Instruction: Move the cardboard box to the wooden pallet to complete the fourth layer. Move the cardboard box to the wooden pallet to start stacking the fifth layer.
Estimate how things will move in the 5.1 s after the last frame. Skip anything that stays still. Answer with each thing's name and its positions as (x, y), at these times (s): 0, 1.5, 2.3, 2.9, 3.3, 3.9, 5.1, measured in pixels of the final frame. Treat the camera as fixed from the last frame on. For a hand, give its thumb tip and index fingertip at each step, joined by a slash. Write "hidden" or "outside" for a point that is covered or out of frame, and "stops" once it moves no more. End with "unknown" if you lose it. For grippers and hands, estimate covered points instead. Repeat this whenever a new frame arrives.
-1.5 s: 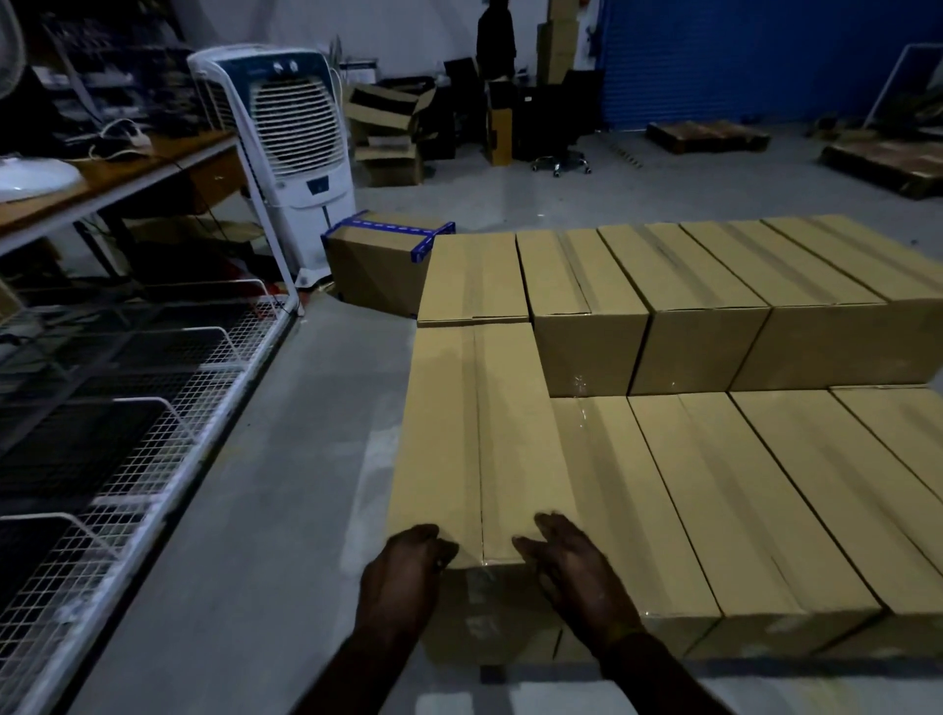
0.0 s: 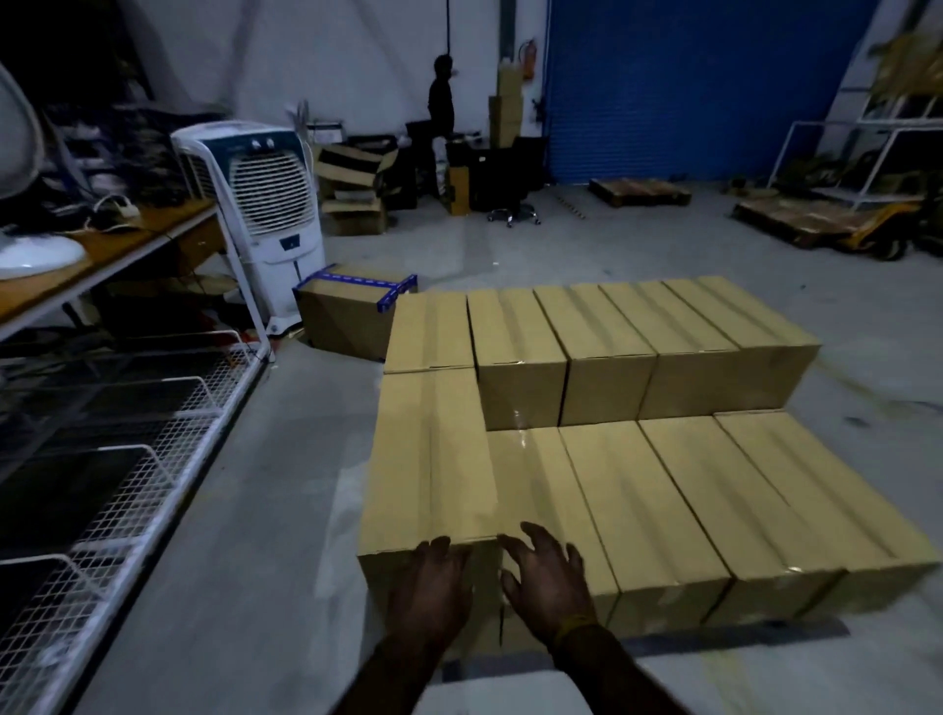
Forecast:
left hand: (470, 575)/(475, 532) outside outside unknown
right hand: (509, 569)/(507, 529) outside unknown

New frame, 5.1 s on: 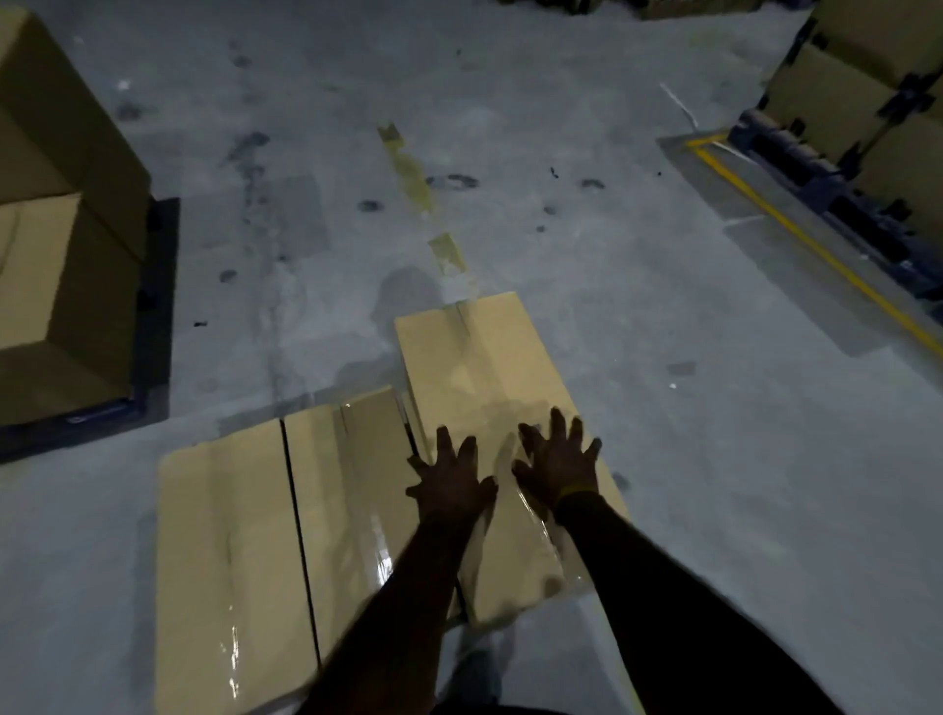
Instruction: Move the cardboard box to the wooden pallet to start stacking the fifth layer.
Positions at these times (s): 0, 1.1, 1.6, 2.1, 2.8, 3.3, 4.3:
long taped cardboard box: (498, 439) (334, 296) outside outside outside outside outside
left hand: (492, 480)/(467, 439) (268, 287)/(238, 271) outside outside unknown
right hand: (517, 462)/(527, 424) (289, 277)/(353, 244) outside outside unknown

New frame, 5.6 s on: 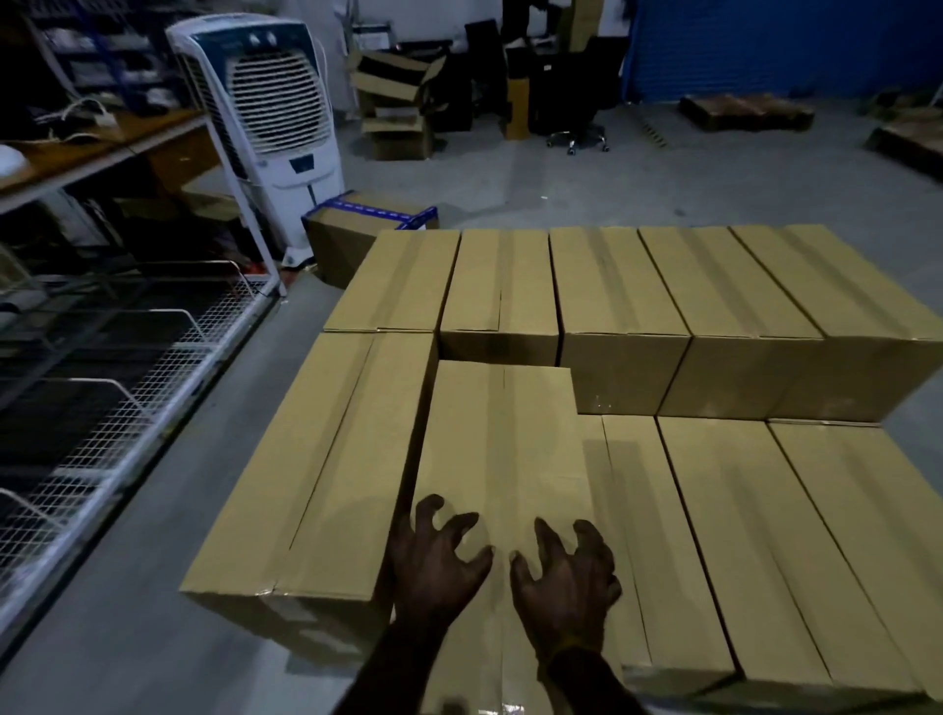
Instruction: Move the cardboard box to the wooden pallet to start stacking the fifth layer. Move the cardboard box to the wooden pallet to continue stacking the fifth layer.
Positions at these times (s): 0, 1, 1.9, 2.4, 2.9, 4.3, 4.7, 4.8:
long taped cardboard box: (501, 523) (488, 536) (485, 479) (487, 495) stops
left hand: (494, 547)/(472, 518) (409, 696)/(445, 634) (404, 600)/(421, 544) (437, 678)/(449, 609) unknown
right hand: (514, 551)/(544, 519) (538, 707)/(512, 652) (533, 614)/(508, 576) (506, 680)/(506, 615) unknown

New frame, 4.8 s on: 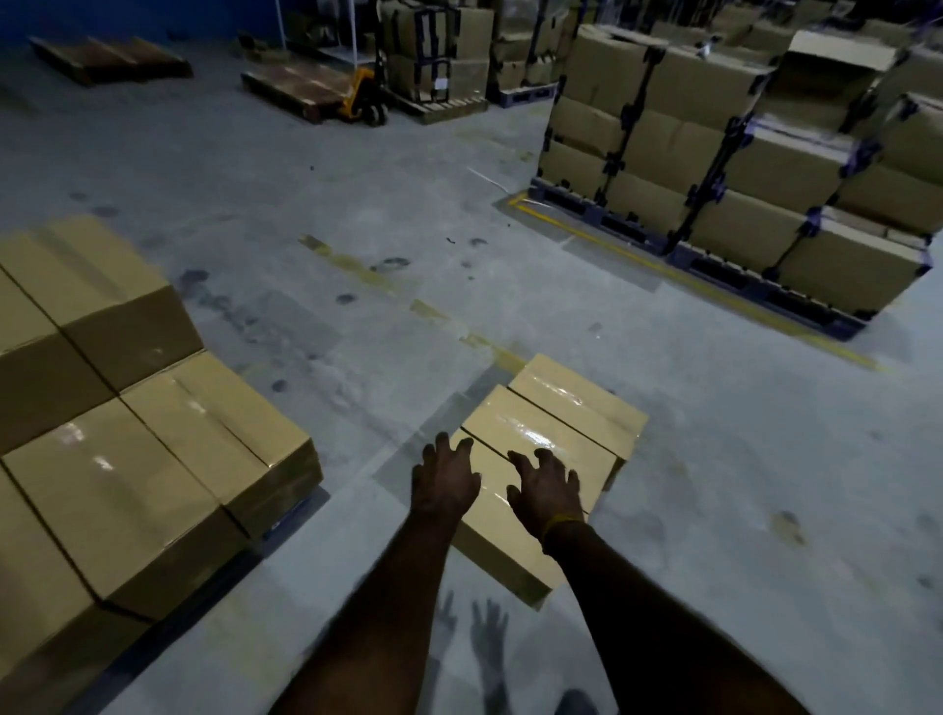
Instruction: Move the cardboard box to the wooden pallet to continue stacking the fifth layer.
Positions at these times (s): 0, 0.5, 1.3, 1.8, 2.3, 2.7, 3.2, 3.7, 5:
long taped cardboard box: (504, 519) (504, 519) (504, 519) (504, 519) (496, 511) (489, 512) (426, 509) (257, 543) outside
left hand: (478, 471)/(465, 435) (534, 466)/(514, 440) (516, 510)/(497, 494) (517, 522)/(492, 503) (513, 525)/(487, 506) (496, 517)/(478, 510) (429, 522)/(410, 514) (238, 567)/(209, 557) outside
right hand: (510, 486)/(516, 449) (555, 454)/(550, 428) (526, 497)/(519, 479) (522, 507)/(512, 487) (523, 508)/(514, 486) (506, 506)/(500, 489) (443, 513)/(443, 492) (263, 551)/(266, 519) outside

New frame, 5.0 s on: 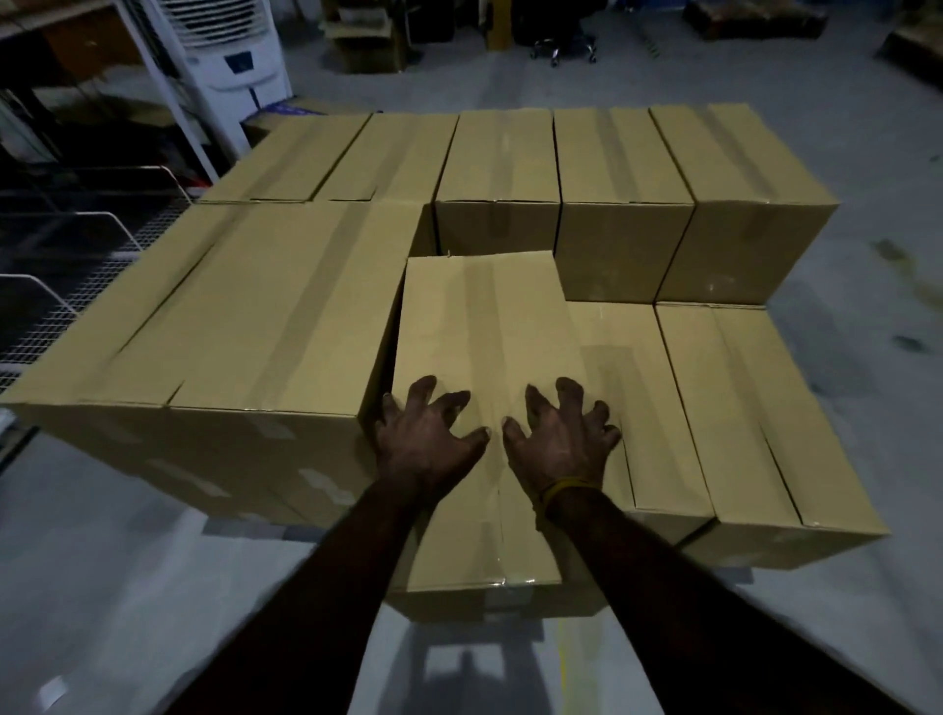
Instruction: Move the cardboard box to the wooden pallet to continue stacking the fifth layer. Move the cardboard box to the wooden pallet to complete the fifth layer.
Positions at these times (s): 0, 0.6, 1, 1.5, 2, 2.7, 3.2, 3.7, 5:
long taped cardboard box: (489, 420) (486, 421) (488, 419) (472, 369) (478, 338) (480, 326) stops
left hand: (489, 429)/(463, 388) (467, 487)/(457, 415) (422, 588)/(467, 521) (381, 478)/(390, 464) (386, 440)/(393, 408) (367, 420)/(389, 380) (407, 457)/(412, 408) outside/(786, 673) outside
right hand: (510, 420)/(536, 388) (521, 568)/(528, 479) (588, 585)/(563, 535) (530, 491)/(522, 465) (534, 456)/(518, 427) (538, 437)/(520, 411) (516, 478)/(524, 426) outside/(912, 708) outside

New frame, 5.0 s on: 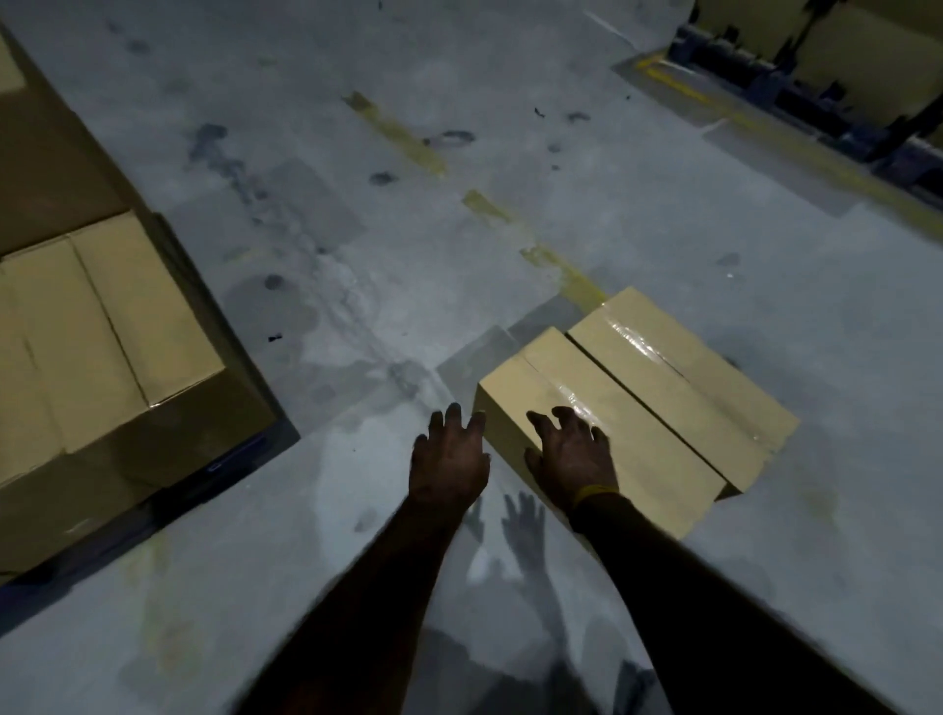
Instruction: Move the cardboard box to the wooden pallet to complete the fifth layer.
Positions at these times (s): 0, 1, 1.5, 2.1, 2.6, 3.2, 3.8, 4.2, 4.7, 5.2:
long taped cardboard box: (597, 435) (597, 435) (564, 453) (557, 451) (500, 406) (283, 396) outside outside outside outside
left hand: (489, 449)/(478, 405) (606, 476)/(583, 438) (593, 499)/(566, 451) (586, 462)/(558, 446) (517, 428)/(488, 409) (179, 449)/(141, 418) outside outside outside outside
right hand: (528, 444)/(536, 407) (628, 449)/(620, 414) (625, 453)/(612, 416) (600, 449)/(596, 420) (541, 412)/(545, 378) (214, 423)/(241, 367) outside outside outside outside

